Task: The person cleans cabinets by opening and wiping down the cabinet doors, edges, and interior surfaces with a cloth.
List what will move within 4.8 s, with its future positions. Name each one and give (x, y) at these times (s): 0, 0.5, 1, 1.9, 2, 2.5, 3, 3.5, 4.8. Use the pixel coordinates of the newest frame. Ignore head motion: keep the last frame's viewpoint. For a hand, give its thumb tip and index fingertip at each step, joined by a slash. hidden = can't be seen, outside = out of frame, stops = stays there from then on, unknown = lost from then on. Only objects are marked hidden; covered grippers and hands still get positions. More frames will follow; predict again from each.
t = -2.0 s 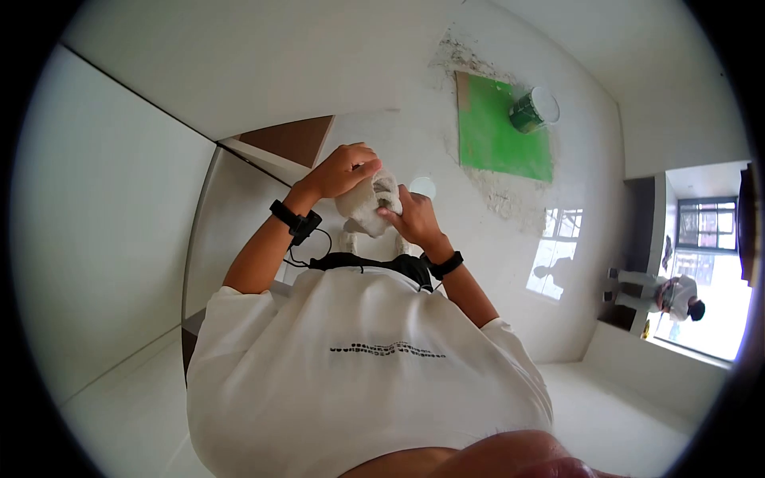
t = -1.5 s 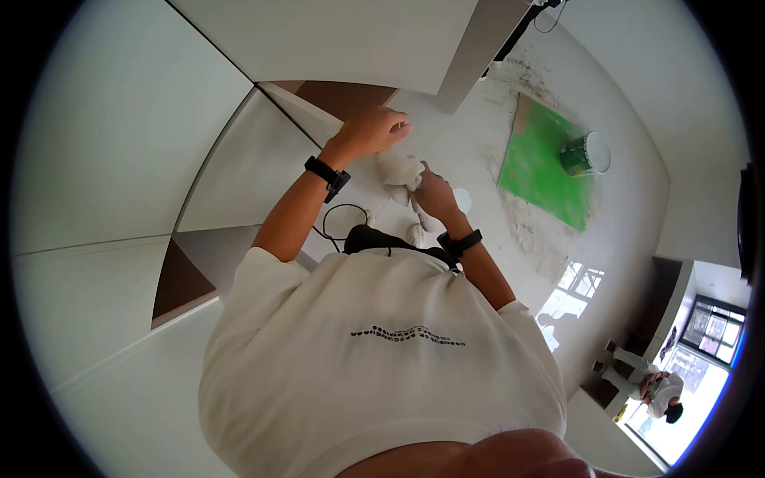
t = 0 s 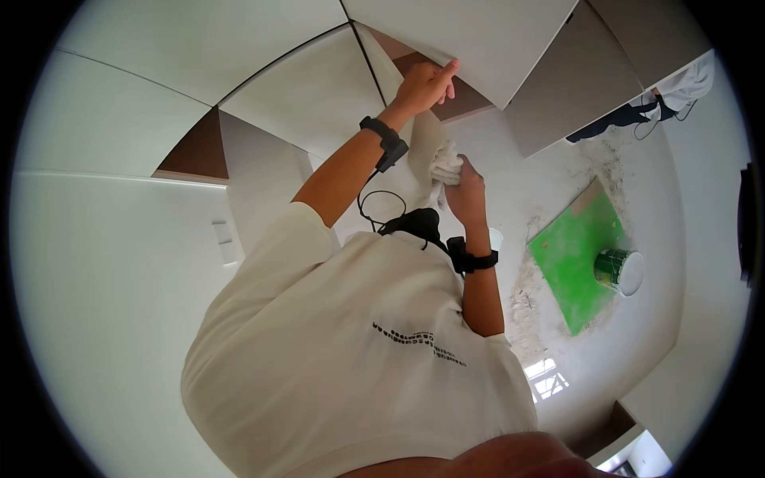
off-white cleaning cloth: (435, 158) (560, 129) (531, 66) (503, 91) (510, 84) (497, 89) (468, 87) (466, 92) (491, 124)
tall white cabinet door: (472, 36) (456, 28) outside (405, 10) (411, 11) (400, 10) (394, 16) (433, 37) outside
short white cabinet door: (382, 72) (382, 72) (376, 70) (403, 113) (405, 112) (424, 100) stops
left hand: (456, 65)/(447, 96) (465, 74)/(450, 100) (448, 86)/(439, 90) (391, 126)/(394, 111) (392, 128)/(390, 111) (489, 106)/(471, 107) (447, 84)/(442, 68) (457, 69)/(443, 54) (474, 106)/(494, 115)
right hand: (450, 176)/(452, 157) (558, 149)/(565, 132) (507, 63)/(525, 46) (491, 95)/(500, 73) (498, 90)/(505, 66) (489, 96)/(497, 72) (503, 110)/(509, 68) (494, 107)/(496, 73) (493, 141)/(501, 106)

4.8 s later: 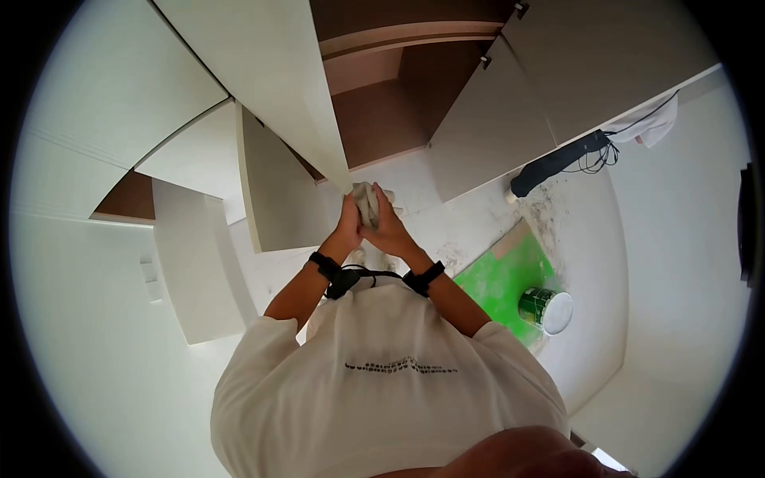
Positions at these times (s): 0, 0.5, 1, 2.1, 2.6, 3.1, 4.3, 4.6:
off-white cleaning cloth: (367, 203) (373, 189) (369, 176) (372, 172) (355, 186) (321, 145) (305, 170) (323, 200)
tall white cabinet door: (269, 66) (279, 66) (299, 88) (297, 89) (291, 86) (242, 84) (185, 89) (187, 135)
left hand: (352, 184)/(376, 190) (361, 173)/(381, 179) (357, 169)/(380, 172) (360, 175)/(376, 177) (354, 215)/(353, 208) (277, 218)/(243, 183) (333, 203)/(308, 178) (355, 221)/(342, 204)
right hand: (364, 225)/(379, 185) (371, 207)/(380, 175) (372, 198)/(380, 168) (358, 203)/(354, 180) (372, 185)/(369, 157) (352, 139)/(418, 43) (290, 194)/(307, 154) (332, 221)/(334, 184)

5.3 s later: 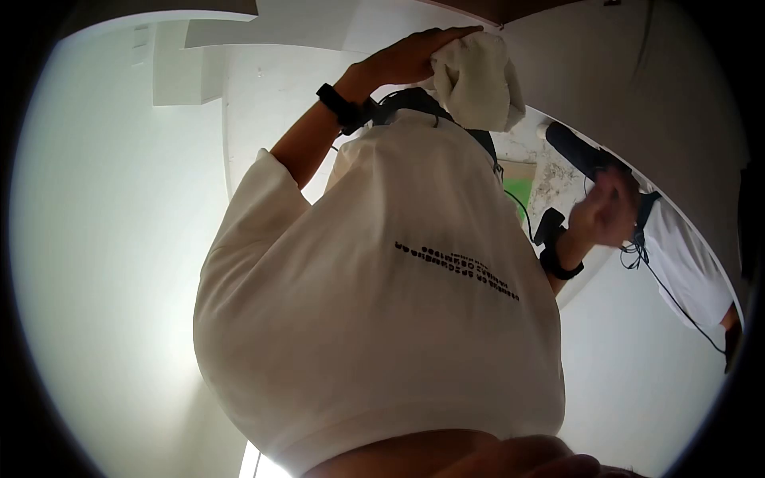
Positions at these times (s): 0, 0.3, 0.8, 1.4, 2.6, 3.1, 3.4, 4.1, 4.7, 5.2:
off-white cleaning cloth: (476, 79) (488, 115) (466, 97) outside outside outside outside outside hidden outside
tall white cabinet door: (687, 131) (687, 131) (612, 16) (610, 35) outside outside outside outside (599, 3) outside
left hand: (450, 67)/(475, 35) (466, 95)/(514, 64) (447, 73)/(505, 64) outside outside outside outside outside unknown
right hand: (599, 175)/(610, 172) (660, 268)/(675, 307) (566, 60)/(695, 180) (528, 68)/(648, 146) (448, 24)/(573, 52) (453, 37)/(566, 74) (443, 42)/(553, 70) (434, 46)/(548, 81) (457, 40)/(577, 94) (442, 2)/(571, 46)

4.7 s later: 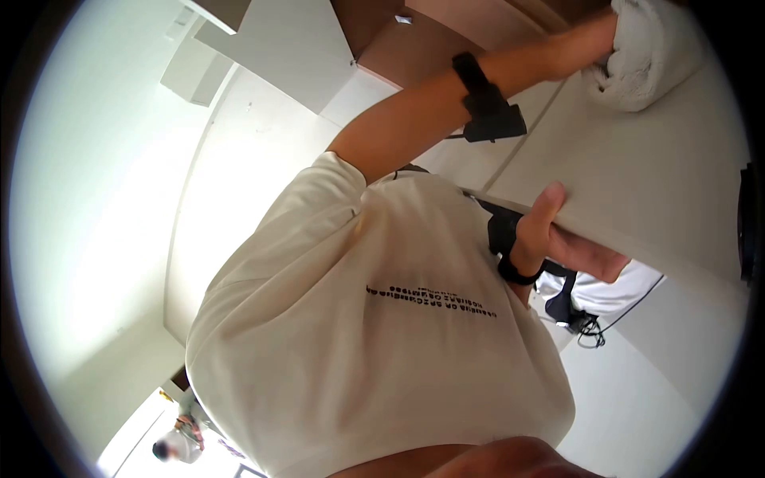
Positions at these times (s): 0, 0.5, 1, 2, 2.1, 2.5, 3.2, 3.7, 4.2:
off-white cleaning cloth: (646, 54) (542, 85) (547, 124) (554, 171) (560, 180) (560, 182) (562, 169) (537, 175) (550, 164)
tall white cabinet door: (639, 155) (656, 99) (669, 178) (667, 187) (673, 140) (667, 118) (669, 62) (707, 96) (710, 145)
left hand: (634, 26)/(641, 35) (539, 70)/(554, 85) (545, 116)/(552, 96) (547, 194)/(588, 111) (556, 176)/(593, 115) (547, 213)/(598, 122) (551, 207)/(601, 129) (517, 187)/(577, 127) (551, 164)/(583, 126)
right hand: (555, 172)/(628, 235) (561, 139)/(634, 201) (588, 150)/(651, 208) (613, 208)/(641, 225) (620, 246)/(640, 271) (605, 264)/(633, 301) (616, 264)/(636, 288) (605, 220)/(624, 218) (601, 225)/(602, 196)

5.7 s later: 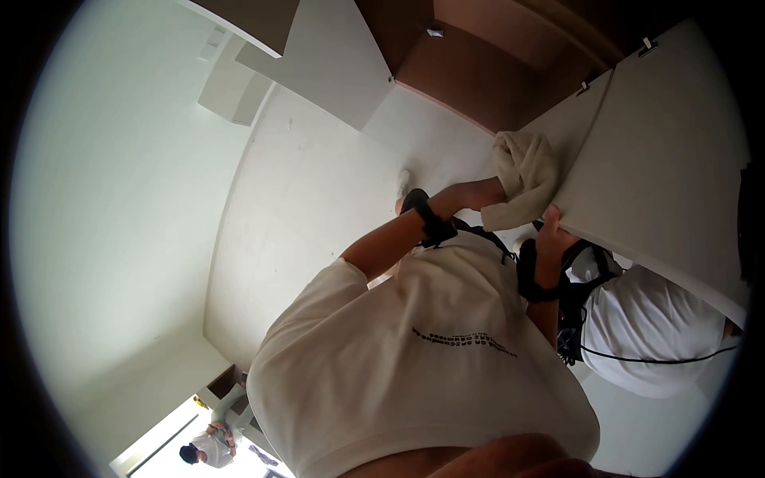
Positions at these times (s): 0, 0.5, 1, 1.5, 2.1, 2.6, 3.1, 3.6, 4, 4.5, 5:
off-white cleaning cloth: (524, 177) (511, 194) (514, 197) (402, 169) (248, 101) (215, 68) (199, 58) (235, 6) (254, 12) (236, 38) outside
tall white cabinet door: (253, 19) (253, 19) (253, 19) (253, 19) (253, 19) (253, 19) outside outside outside outside (166, 2)
short white cabinet door: (335, 66) (335, 66) (335, 66) (335, 66) (335, 66) (155, 58) (137, 66) hidden hidden hidden (161, 49)
tall white cabinet door: (657, 167) (655, 178) (577, 103) (90, 50) stops
left hand: (521, 212)/(536, 191) (510, 231)/(523, 215) (494, 232)/(504, 225) (378, 190)/(382, 181) (234, 144)/(244, 129) (158, 74)/(165, 65) (146, 78)/(143, 56) (166, 64)/(165, 54) (179, 61)/(186, 53) (184, 63)/(191, 61) (188, 67)/(194, 68)
right hand: (551, 205)/(576, 193) (546, 213)/(578, 202) (557, 215)/(586, 206) (459, 213)/(460, 210) (255, 97)/(266, 82) (204, 27)/(224, 17) (194, 46)/(204, 33) outside outside (243, 9)/outside outside

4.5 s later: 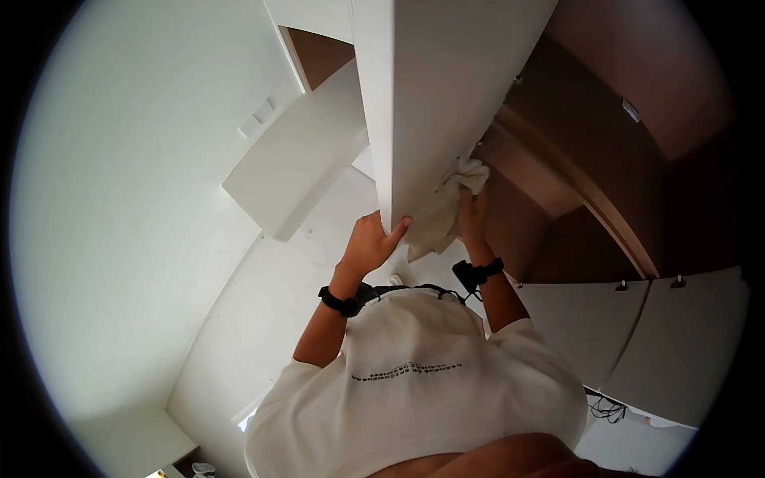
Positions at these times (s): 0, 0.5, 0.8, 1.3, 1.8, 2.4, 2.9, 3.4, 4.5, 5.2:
off-white cleaning cloth: (448, 206) (589, 129) (572, 117) (572, 107) (576, 169) (493, 246) (391, 292) (265, 237) (303, 74) (277, 159)
tall white cabinet door: (442, 84) (415, 97) (368, 87) (395, 82) (424, 93) (463, 140) (451, 100) (451, 100) (451, 100) hidden
short white cabinet door: hidden (438, 208) (438, 208) (438, 208) (449, 217) (420, 193) (398, 193) (398, 193) hidden hidden
left hand: (409, 221)/(401, 213) (402, 223)/(397, 224) (400, 224)/(396, 223) (416, 250)/(407, 215) (410, 244)/(411, 221) (412, 240)/(417, 217) (370, 300)/(380, 243) (258, 241)/(245, 222) (277, 222)/(276, 231) (280, 211)/(279, 218)
right hand: (477, 179)/(477, 165) (590, 133)/(598, 126) (563, 123)/(576, 115) (561, 108)/(564, 94) (585, 158)/(577, 147) (503, 234)/(499, 213) (379, 275)/(388, 256) (284, 255)/(290, 213) (308, 55)/(315, 54) (283, 153)/(280, 149)

